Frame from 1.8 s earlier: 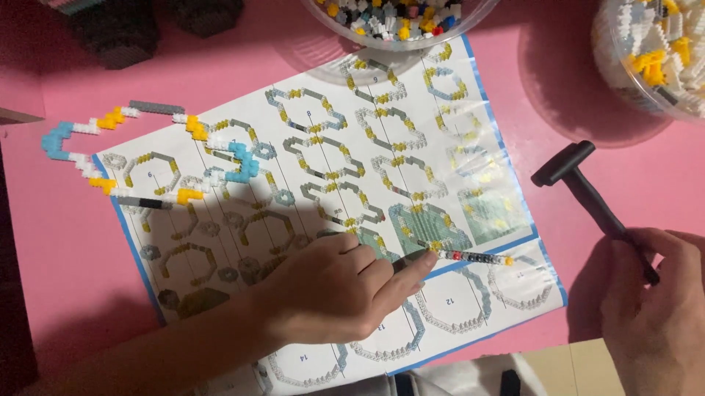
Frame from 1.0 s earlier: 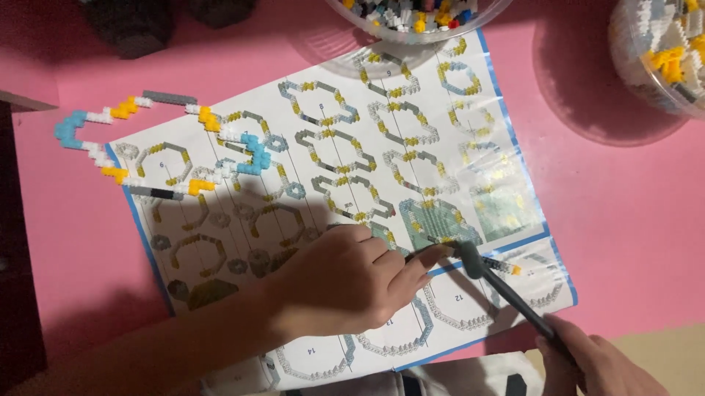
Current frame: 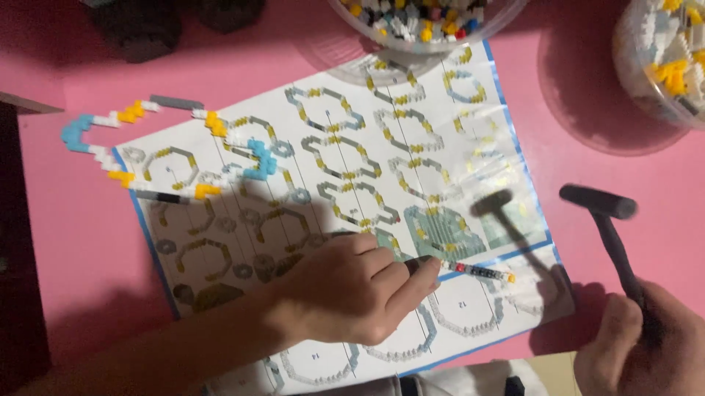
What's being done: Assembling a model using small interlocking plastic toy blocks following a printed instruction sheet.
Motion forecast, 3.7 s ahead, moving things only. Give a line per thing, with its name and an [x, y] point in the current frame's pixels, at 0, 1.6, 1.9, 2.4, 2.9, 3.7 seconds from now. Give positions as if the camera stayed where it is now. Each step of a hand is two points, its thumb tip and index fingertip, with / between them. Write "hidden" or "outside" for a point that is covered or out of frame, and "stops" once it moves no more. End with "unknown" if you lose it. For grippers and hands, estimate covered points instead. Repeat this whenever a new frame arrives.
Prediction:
black toy hammer: [617, 255] [552, 215] [558, 217] [558, 210] stops
multicolored block strip: [476, 271] [449, 244] [452, 246] [440, 240] [446, 222] [439, 217]
left hand: [420, 271]/[437, 255] [421, 230]/[408, 233] [424, 236]/[419, 232] [407, 261]/[419, 201] [387, 213]/[410, 197] [380, 209]/[401, 193]
right hand: [621, 306]/[568, 299] [555, 249]/[580, 250] [581, 253]/[612, 252] [589, 253]/[597, 262] [621, 263]/[620, 268] [593, 257]/[598, 279]

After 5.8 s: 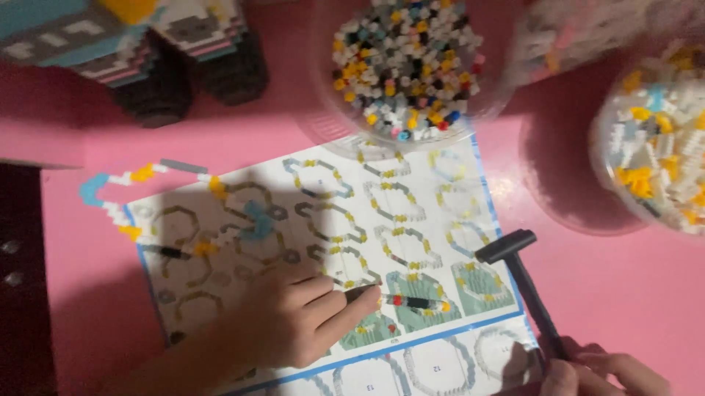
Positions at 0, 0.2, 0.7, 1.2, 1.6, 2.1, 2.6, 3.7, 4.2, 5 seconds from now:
left hand: [364, 292]/[377, 287] [370, 295]/[382, 287] [357, 312]/[393, 292] [353, 307]/[388, 292] [350, 304]/[388, 288] [356, 313]/[385, 292] [359, 314]/[385, 301] [355, 306]/[386, 294] [352, 306]/[384, 295] [347, 320]/[380, 310]

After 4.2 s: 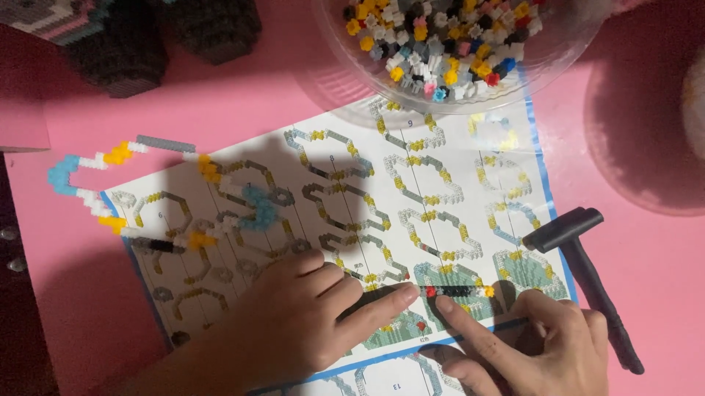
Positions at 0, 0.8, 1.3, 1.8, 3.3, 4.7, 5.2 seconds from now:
multicolored block strip: [451, 291] [450, 289] [447, 289] [446, 288] [441, 298] [411, 334] [400, 318]
left hand: [376, 300]/[415, 288] [372, 318]/[410, 304] [374, 307]/[413, 300] [374, 298]/[411, 295] [393, 312]/[400, 295] [397, 328]/[420, 319] [386, 307]/[406, 285]
right hand: [444, 366]/[456, 303] [447, 362]/[452, 298] [444, 377]/[441, 302] [432, 389]/[441, 303] [471, 310]/[480, 300] unknown

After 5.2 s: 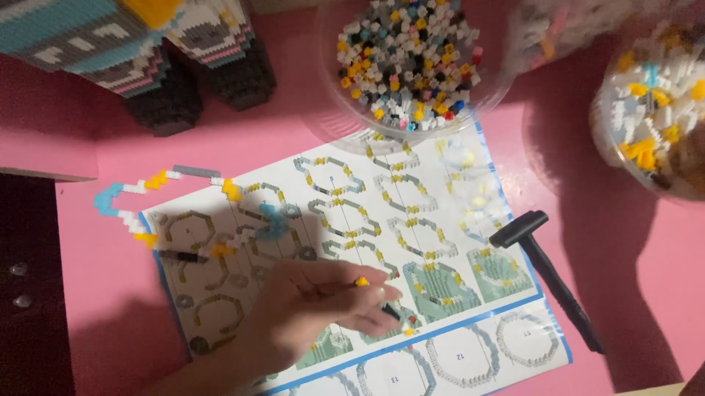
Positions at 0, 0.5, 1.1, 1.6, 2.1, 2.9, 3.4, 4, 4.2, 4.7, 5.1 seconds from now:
multicolored block strip: [386, 308] [374, 288] [379, 310] [392, 328] [417, 336] [386, 306] [387, 304] [391, 301] stops
small yellow block: hidden [584, 320] [443, 331] [455, 340] [466, 349] [476, 318] [451, 322] [444, 325] [441, 327] [437, 328] [435, 328]
left hand: [373, 296]/[389, 283] [345, 262]/[359, 280] [354, 290]/[365, 283] [396, 329]/[401, 304] [438, 349]/[445, 328] [406, 312]/[422, 311] [407, 314]/[419, 311] [410, 314]/[421, 314] [412, 317]/[423, 314] stops

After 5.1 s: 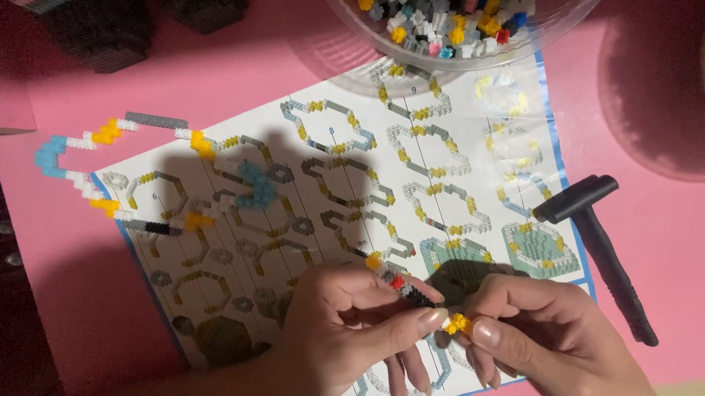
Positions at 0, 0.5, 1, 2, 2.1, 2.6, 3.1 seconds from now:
multicolored block strip: [412, 294] [411, 293] [407, 293] [402, 292] [404, 295] [410, 313] [409, 313]
right hand: [469, 322]/[477, 363] [470, 325]/[477, 359] [465, 323]/[474, 353] [465, 357]/[477, 317] [467, 355]/[480, 306] [463, 342]/[458, 306] [462, 328]/[472, 309]

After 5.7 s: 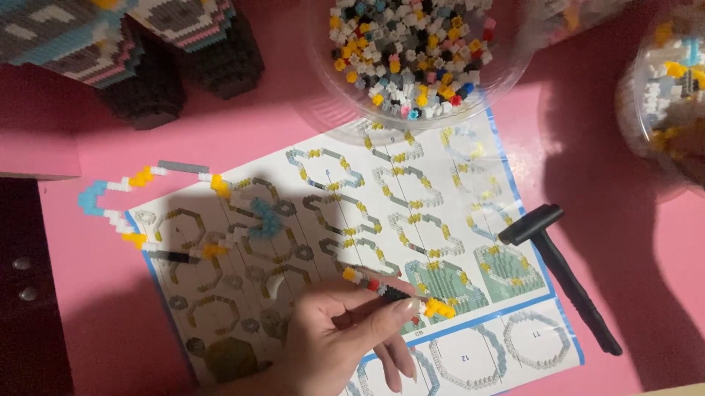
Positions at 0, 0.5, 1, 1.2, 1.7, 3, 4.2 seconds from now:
multicolored block strip: [390, 293] [387, 292] [392, 303] [394, 316] [385, 305] [425, 374] [415, 364]
small yellow block: [444, 310] [441, 316] [436, 340] [439, 344] [441, 325] hidden hidden
small yellow block: hidden hidden hidden hidden [503, 344] [447, 332] [441, 340]
left hand: [408, 307]/[423, 303] [402, 308]/[422, 299] [410, 318]/[411, 340] [410, 326]/[428, 316] [406, 313]/[424, 307] [426, 362]/[431, 365] [416, 371]/[418, 369]

